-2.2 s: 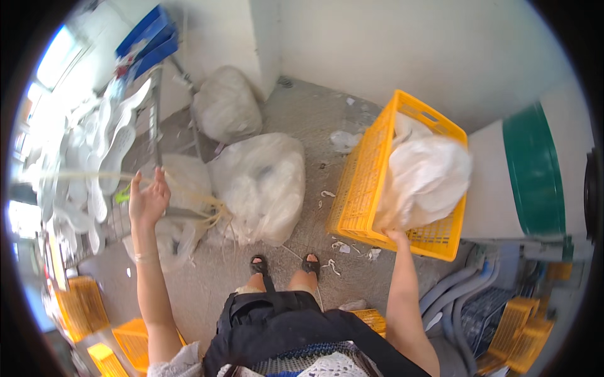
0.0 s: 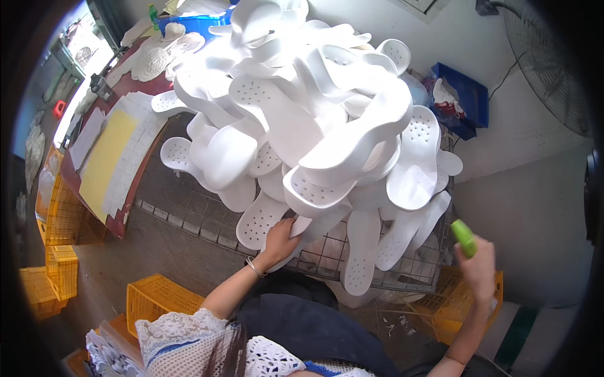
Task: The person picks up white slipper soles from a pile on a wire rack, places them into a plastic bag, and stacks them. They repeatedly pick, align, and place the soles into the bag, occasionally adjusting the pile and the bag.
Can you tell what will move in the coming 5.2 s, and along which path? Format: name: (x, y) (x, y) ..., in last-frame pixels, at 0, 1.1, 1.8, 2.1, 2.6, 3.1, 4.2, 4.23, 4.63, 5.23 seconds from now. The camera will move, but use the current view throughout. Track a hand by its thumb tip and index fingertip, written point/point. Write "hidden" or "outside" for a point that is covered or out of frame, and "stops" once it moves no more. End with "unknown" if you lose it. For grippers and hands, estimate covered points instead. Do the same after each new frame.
green air blow gun: (463, 238) (414, 30) (405, 38) outside (407, 34) (462, 184) (428, 274) (404, 290) (468, 213) (405, 311)
left hand: (299, 233)/(294, 221) (207, 191)/(201, 189) (219, 154)/(201, 146) (210, 156)/(199, 146) (244, 158)/(231, 140) (234, 209)/(220, 193) (318, 195)/(295, 166) (318, 196)/(301, 168) (319, 219)/(309, 193) (275, 252)/(267, 228)
right hand: (461, 251)/(463, 250) (424, 47)/(431, 47) (413, 54)/(417, 53) (346, 10)/(355, 10) (406, 48)/(411, 50) (452, 197)/(455, 202) (424, 279)/(424, 281) (417, 285)/(418, 285) (458, 225)/(460, 228) (404, 314)/(407, 314)

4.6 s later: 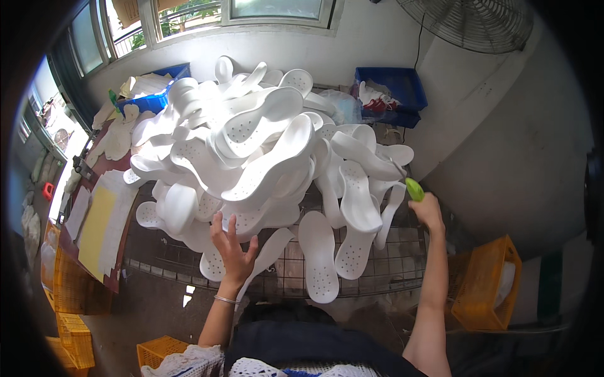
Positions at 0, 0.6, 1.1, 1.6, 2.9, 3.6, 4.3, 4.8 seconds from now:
green air blow gun: (414, 189) (401, 312) hidden hidden hidden hidden hidden hidden
empty yellow plastic crate: (160, 352) (160, 352) (160, 352) outside hidden hidden hidden hidden
left hand: (252, 238)/(231, 217) (235, 280)/(219, 258) (238, 373)/(231, 371) outside (80, 363)/(86, 366) unknown
right hand: (408, 205)/(413, 208) (400, 315)/(404, 314) (327, 201)/(332, 192) (204, 374)/(204, 371) unknown

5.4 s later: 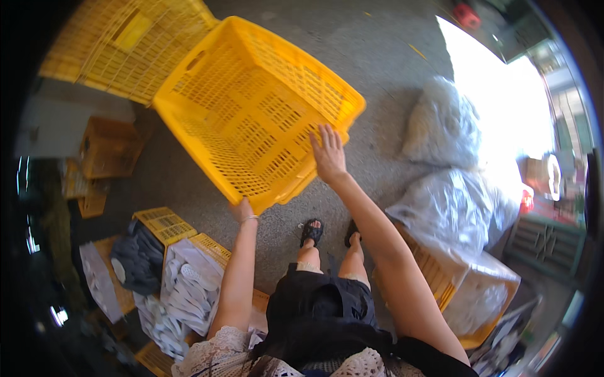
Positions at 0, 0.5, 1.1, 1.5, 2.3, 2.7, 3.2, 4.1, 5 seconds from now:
empty yellow plastic crate: (257, 111) (260, 93) stops
large clear plastic bag: (475, 303) (475, 303) (476, 320) (440, 359) outside outside outside outside outside
left hand: (245, 197)/(235, 193) (411, 281)/(423, 276) (474, 319)/(479, 315) (427, 373)/(448, 375) outside outside outside outside outside
right hand: (321, 162)/(313, 143) outside outside outside outside outside outside outside outside

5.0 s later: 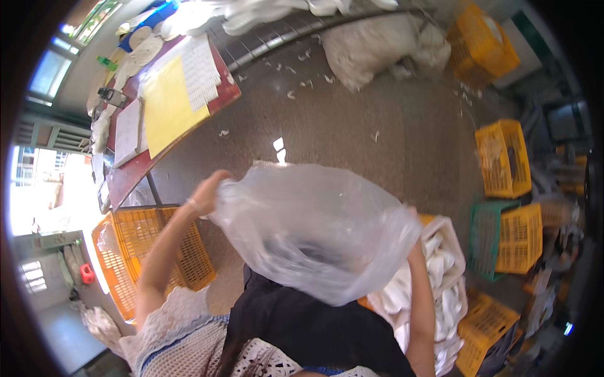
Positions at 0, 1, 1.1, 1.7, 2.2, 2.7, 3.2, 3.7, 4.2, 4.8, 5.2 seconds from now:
large clear plastic bag: (316, 229) (122, 116) (167, 96) (184, 83) (164, 77) stops
stack of white slipper soles: hidden hidden hidden hidden hidden (206, 38) (213, 44) (211, 56) (187, 63) (188, 56) (191, 58)
white slipper sole: hidden hidden hidden hidden hidden hidden hidden (203, 1) outside (217, 37) (202, 47)
left hand: (214, 188)/(224, 173) (150, 200)/(144, 201) (189, 210)/(184, 210) (192, 83)/(183, 83) (234, 3)/(237, 10) (189, 39)/(211, 38) (190, 53)/(213, 49) (192, 59)/(206, 62) (170, 61)/(175, 79) (157, 90)/(165, 88) (199, 78)/(196, 81)
right hand: (396, 225)/(396, 216) outside outside outside outside (238, 0)/outside (228, 11)/(225, 5) (206, 4)/outside outside (206, 36)/(188, 39) (224, 48)/(210, 34)

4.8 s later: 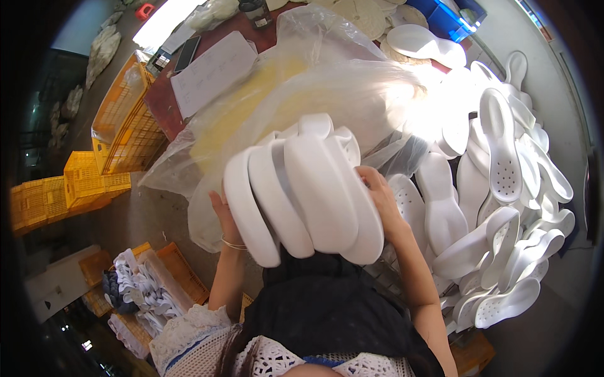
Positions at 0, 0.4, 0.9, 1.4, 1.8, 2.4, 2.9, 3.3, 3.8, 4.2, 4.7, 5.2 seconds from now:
large clear plastic bag: (274, 99) (274, 99) (274, 99) (274, 99) (274, 99) (274, 99) (274, 99) (274, 99) (274, 99) (264, 122) (274, 105) (279, 111)
stack of white slipper soles: (297, 196) (320, 164) (322, 160) (331, 162) (341, 161) (343, 152) (324, 168) (318, 173) (301, 158) (331, 156) (301, 172) (318, 124)
white slipper sole: (361, 200) (358, 154) (363, 154) (425, 187) (446, 192) (420, 192) stops
white slipper sole: hidden hidden hidden hidden hidden hidden hidden (498, 99) (336, 157) (360, 141) (328, 146) hidden
left hand: (223, 185)/(246, 168) (288, 193)/(289, 183) (326, 197)/(287, 157) (325, 182)/(280, 149) (344, 183)/(304, 143) (353, 182)/(321, 140) (320, 198)/(297, 148) (321, 195)/(295, 176) (301, 188)/(272, 159) (295, 179)/(286, 150) (239, 89)/(243, 77) (245, 135)/(249, 124)
right hand: (351, 196)/(342, 168) (331, 229)/(365, 187) (345, 217)/(359, 201) (431, 256)/(448, 242) (432, 227)/(436, 223) (500, 164)/(509, 150) (481, 157)/(496, 142) (492, 106)/(496, 93) (354, 188)/(342, 176) (324, 221)/(356, 179) (339, 233)/(342, 182) (339, 157)/(344, 114)

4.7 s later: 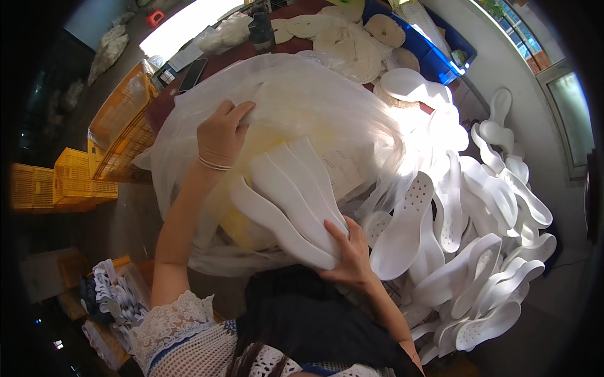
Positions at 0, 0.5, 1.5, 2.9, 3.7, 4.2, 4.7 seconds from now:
large clear plastic bag: (274, 141) (281, 151) (277, 142) (262, 147) stops
stack of white slipper soles: (293, 205) (311, 162) hidden hidden hidden hidden hidden
stack of white slipper soles: hidden hidden hidden (365, 240) (304, 240) (285, 212) (308, 187)
white slipper sole: hidden hidden hidden hidden (426, 221) (309, 210) (348, 185)
left hand: (243, 122)/(248, 111) (245, 166)/(249, 157) (280, 238)/(269, 219) (355, 212)/(373, 220) (267, 223)/(314, 231) (272, 213)/(251, 189) (294, 213)/(282, 189)
right hand: (325, 264)/(331, 218) (328, 194)/(336, 155) (331, 110)/(336, 94) (425, 249)/(445, 236) (423, 247)/(431, 233) (315, 223)/(315, 218) (295, 176)/(322, 140)

